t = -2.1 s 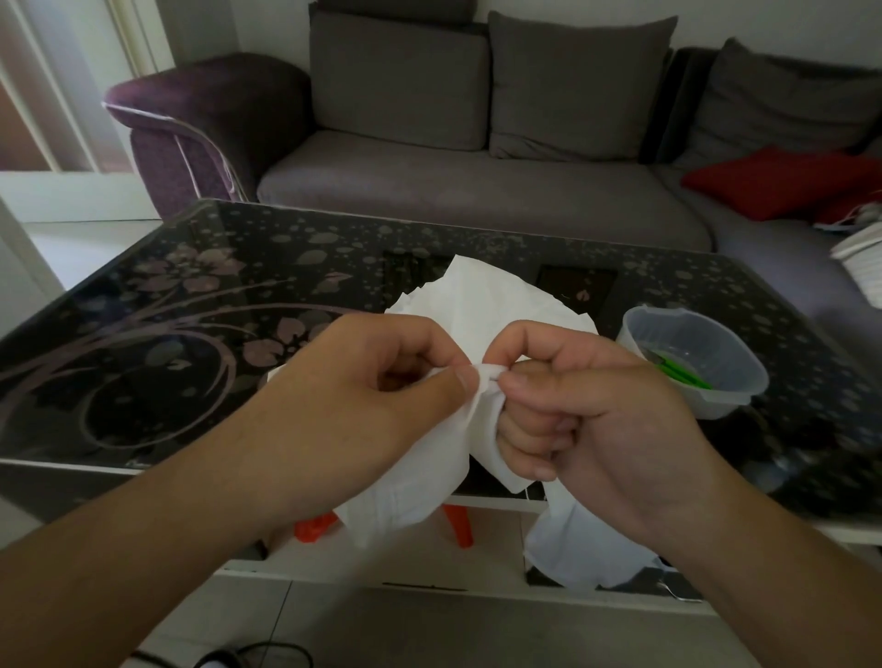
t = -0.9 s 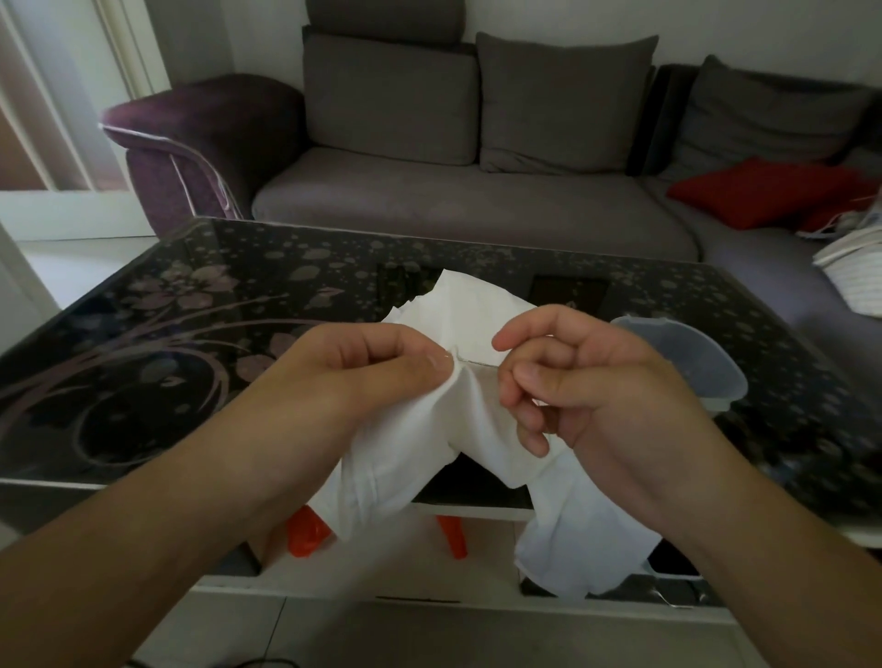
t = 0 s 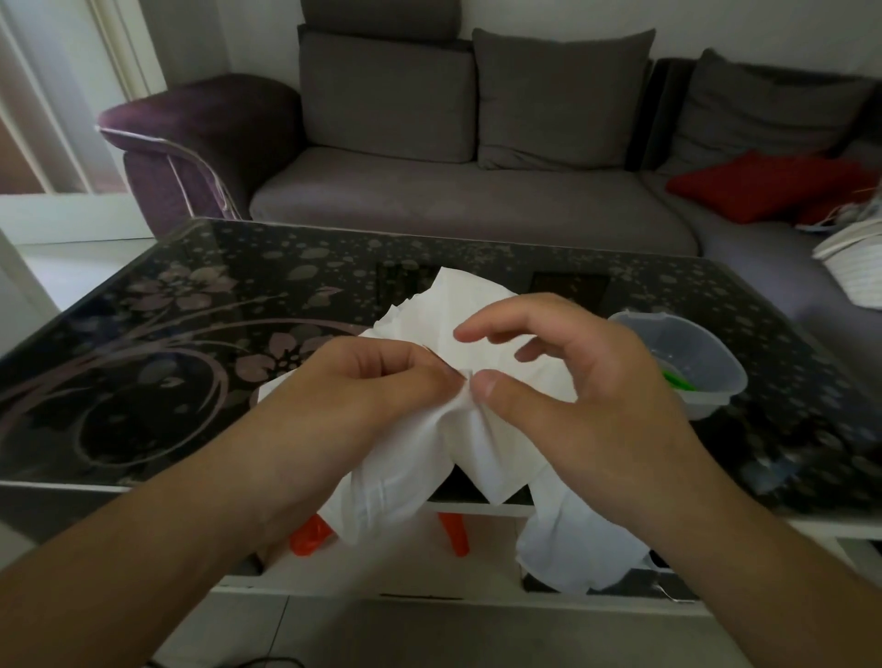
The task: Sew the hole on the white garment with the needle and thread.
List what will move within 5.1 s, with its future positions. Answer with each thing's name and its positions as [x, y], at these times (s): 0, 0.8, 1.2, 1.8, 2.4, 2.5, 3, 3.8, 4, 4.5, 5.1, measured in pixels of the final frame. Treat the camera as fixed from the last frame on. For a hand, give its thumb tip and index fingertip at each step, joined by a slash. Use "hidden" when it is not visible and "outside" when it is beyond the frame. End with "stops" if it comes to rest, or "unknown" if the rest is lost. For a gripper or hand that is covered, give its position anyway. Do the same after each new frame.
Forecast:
white garment: [463, 416] [471, 418] [470, 420] [476, 422] [480, 431] [482, 433] [480, 428] [476, 429] [475, 428] [471, 424] [463, 415]
sewing needle with white thread: [445, 362] [552, 304] [543, 290] [529, 374] [562, 330] [569, 331] [582, 330] [588, 296] [494, 369] [487, 371] [472, 389]
left hand: [453, 378]/[476, 400] [462, 387]/[475, 406] [448, 382]/[465, 399] [448, 395]/[491, 398] [438, 421]/[480, 438] [439, 426]/[481, 448] [438, 411]/[461, 422] [431, 401]/[441, 417] [446, 399]/[462, 413] [462, 409]/[472, 423] [445, 394]/[465, 411]
right hand: [474, 372]/[458, 337] [529, 329]/[528, 325] [558, 313]/[539, 332] [503, 392]/[499, 391] [536, 348]/[538, 347] [543, 346]/[547, 347] [539, 346]/[551, 329] [585, 307]/[565, 317] [492, 378]/[473, 374] [469, 401]/[469, 414] [490, 388]/[484, 415]

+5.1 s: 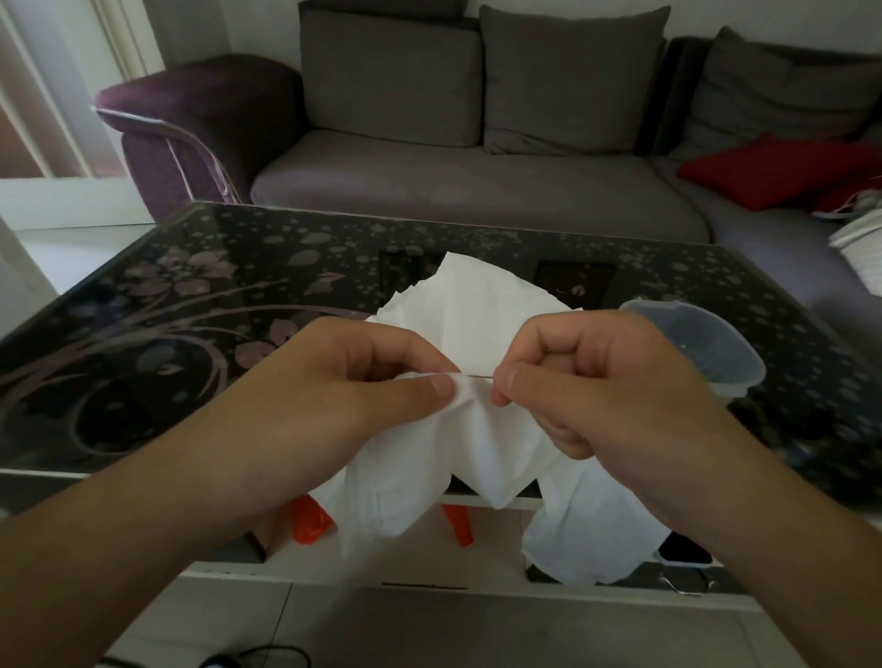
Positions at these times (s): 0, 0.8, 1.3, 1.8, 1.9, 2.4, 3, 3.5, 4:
sewing needle with white thread: [481, 377] [481, 382] [476, 388] [474, 393] [476, 387] [471, 378] [471, 377] [471, 381] [477, 383]
left hand: [451, 382]/[473, 401] [454, 380]/[478, 395] [462, 381]/[485, 399] [460, 392]/[474, 403] [458, 382]/[472, 396] [463, 370]/[475, 391] [470, 376]/[485, 392] [463, 371]/[472, 388] [460, 374]/[468, 393]
right hand: [500, 377]/[493, 405] [487, 371]/[488, 387] [482, 372]/[471, 386] [483, 375]/[477, 399] [485, 370]/[480, 391] [474, 363]/[478, 381] [467, 362]/[461, 384] [477, 368]/[462, 389] [488, 370]/[468, 386]

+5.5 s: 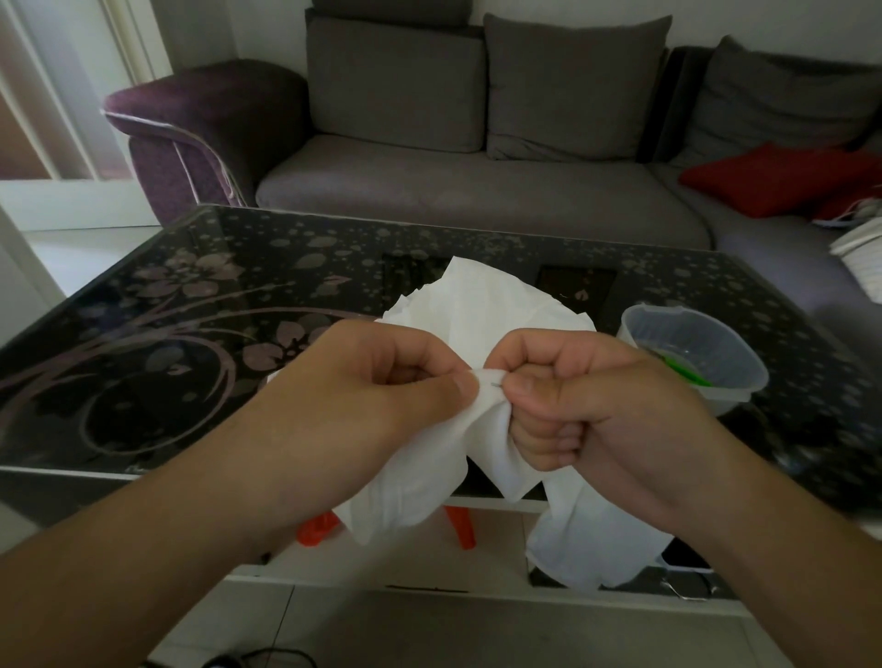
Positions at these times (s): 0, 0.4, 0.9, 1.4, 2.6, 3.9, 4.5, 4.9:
sewing needle with white thread: [496, 384] [496, 387] [492, 381] [493, 384] [475, 381] [536, 317] [563, 369] [592, 319]
left hand: [479, 378]/[493, 409] [479, 386]/[485, 417] [488, 390]/[497, 418] [478, 380]/[491, 408] [475, 387]/[496, 418] [465, 382]/[477, 414] [444, 380]/[464, 377] [438, 386]/[477, 409]
right hand: [503, 397]/[489, 409] [501, 398]/[489, 412] [491, 391]/[456, 374] [505, 396]/[495, 392] [491, 400]/[487, 377] [534, 325]/[526, 339] [518, 384]/[519, 396] [539, 320]/[539, 326]

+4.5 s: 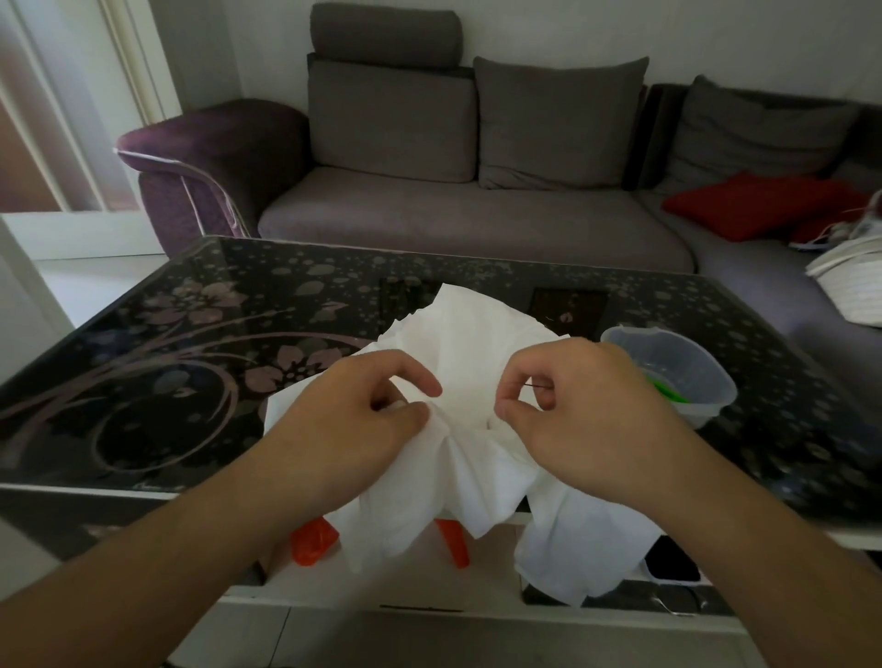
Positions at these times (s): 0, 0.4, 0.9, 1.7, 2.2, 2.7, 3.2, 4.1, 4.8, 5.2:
white garment: [466, 432] [469, 433] [472, 437] [474, 436] [472, 434] [460, 431] [453, 429] stops
sewing needle with white thread: [533, 386] [559, 341] [572, 325] [555, 313] [664, 284] [497, 393] [515, 385] [499, 384] [493, 402] [504, 403]
left hand: [428, 397]/[446, 394] [423, 403]/[458, 423] [427, 409]/[463, 426] [430, 413]/[474, 407] [406, 424]/[456, 405] [417, 416]/[456, 380] [426, 416]/[434, 424] [448, 424]/[454, 435] [425, 414]/[450, 430] [424, 405]/[450, 426]
right hand: [494, 400]/[494, 411] [513, 342]/[512, 348] [547, 315]/[545, 316] [566, 303]/[564, 311] [624, 311]/[610, 301] [448, 407]/[438, 402] [466, 407]/[470, 417] [444, 402]/[443, 420] [414, 413]/[447, 431] [433, 411]/[458, 431]

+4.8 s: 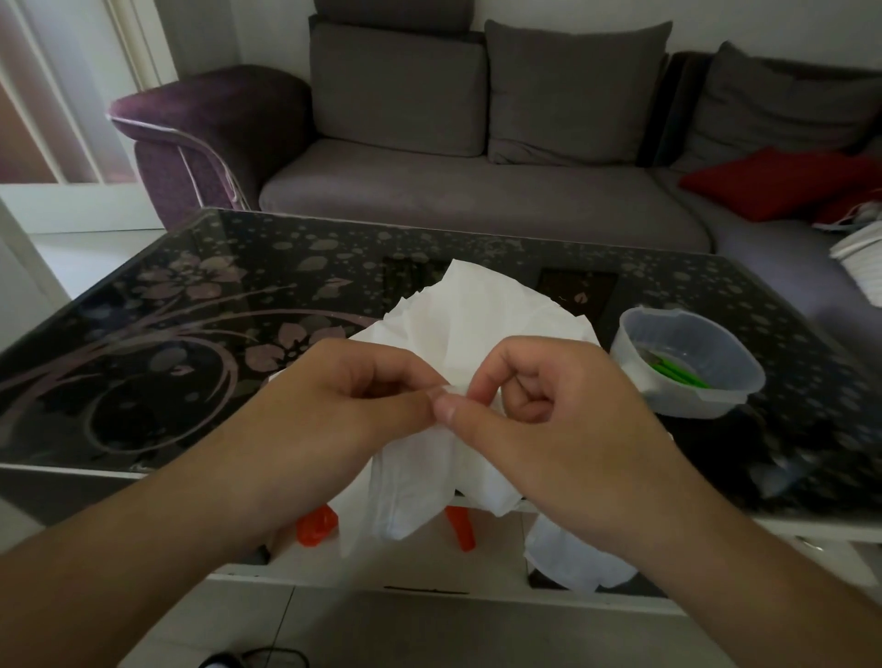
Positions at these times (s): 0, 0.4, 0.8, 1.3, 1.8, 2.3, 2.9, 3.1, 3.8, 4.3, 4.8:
sewing needle with white thread: [524, 387] [535, 388] [526, 368] [484, 382] [498, 380] [495, 377] [498, 383] [497, 386] [477, 402] stops
left hand: [446, 398]/[474, 416] [445, 388]/[474, 412] [444, 387]/[468, 409] [440, 377]/[463, 409] [460, 390]/[472, 426] [464, 407]/[454, 421] [454, 401]/[465, 428] [465, 406]/[481, 425] [458, 399]/[472, 424] [464, 401]/[478, 424] [467, 401]/[482, 422]
right hand: [436, 398]/[472, 417] [455, 395]/[483, 417] [514, 358]/[497, 386] [490, 375]/[487, 397] [463, 397]/[472, 405] [462, 403]/[462, 404] [465, 399]/[471, 410] [464, 404]/[470, 415] [483, 399]/[493, 426] [479, 400]/[493, 419] [476, 397]/[473, 409]

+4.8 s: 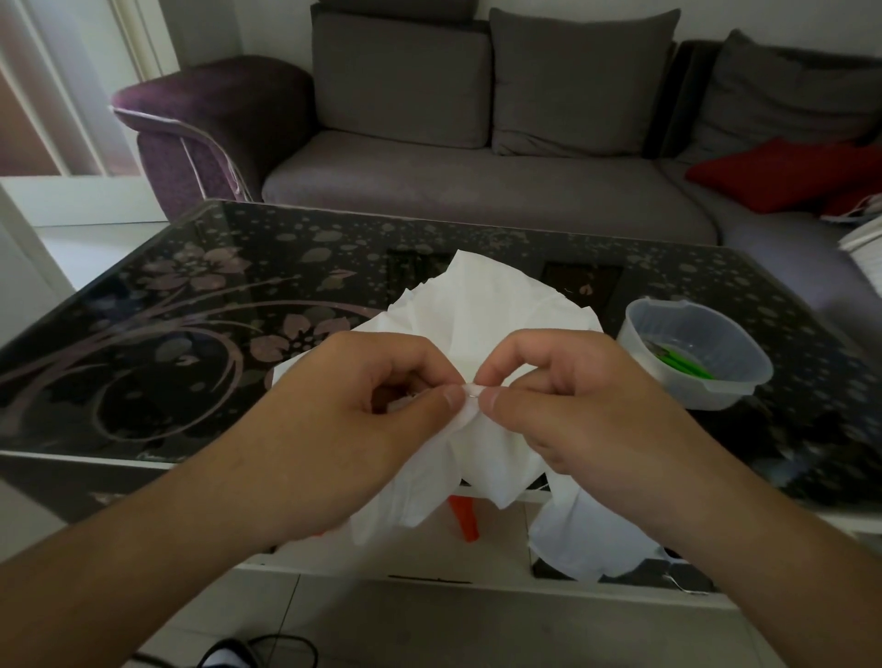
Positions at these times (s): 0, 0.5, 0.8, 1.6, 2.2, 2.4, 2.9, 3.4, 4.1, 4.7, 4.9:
sewing needle with white thread: [475, 397] [476, 403] [476, 402] [469, 399] [469, 395] [474, 395] [475, 400] [479, 401] [478, 403] [483, 385] [481, 378]
left hand: [467, 391]/[482, 412] [466, 396]/[480, 413] [464, 395]/[477, 414] [460, 396]/[474, 416] [464, 396]/[478, 414] [462, 392]/[476, 411] [461, 394]/[472, 418] [462, 395]/[473, 424] [469, 401]/[476, 430] [470, 390]/[484, 413] [461, 378]/[476, 403]
right hand: [476, 387]/[473, 399] [479, 398]/[476, 409] [481, 397]/[476, 408] [468, 387]/[471, 402] [474, 382]/[473, 404] [474, 393]/[477, 415] [480, 405]/[480, 424] [485, 413]/[482, 430] [480, 413]/[482, 425] [500, 386]/[462, 374] [502, 397]/[484, 391]

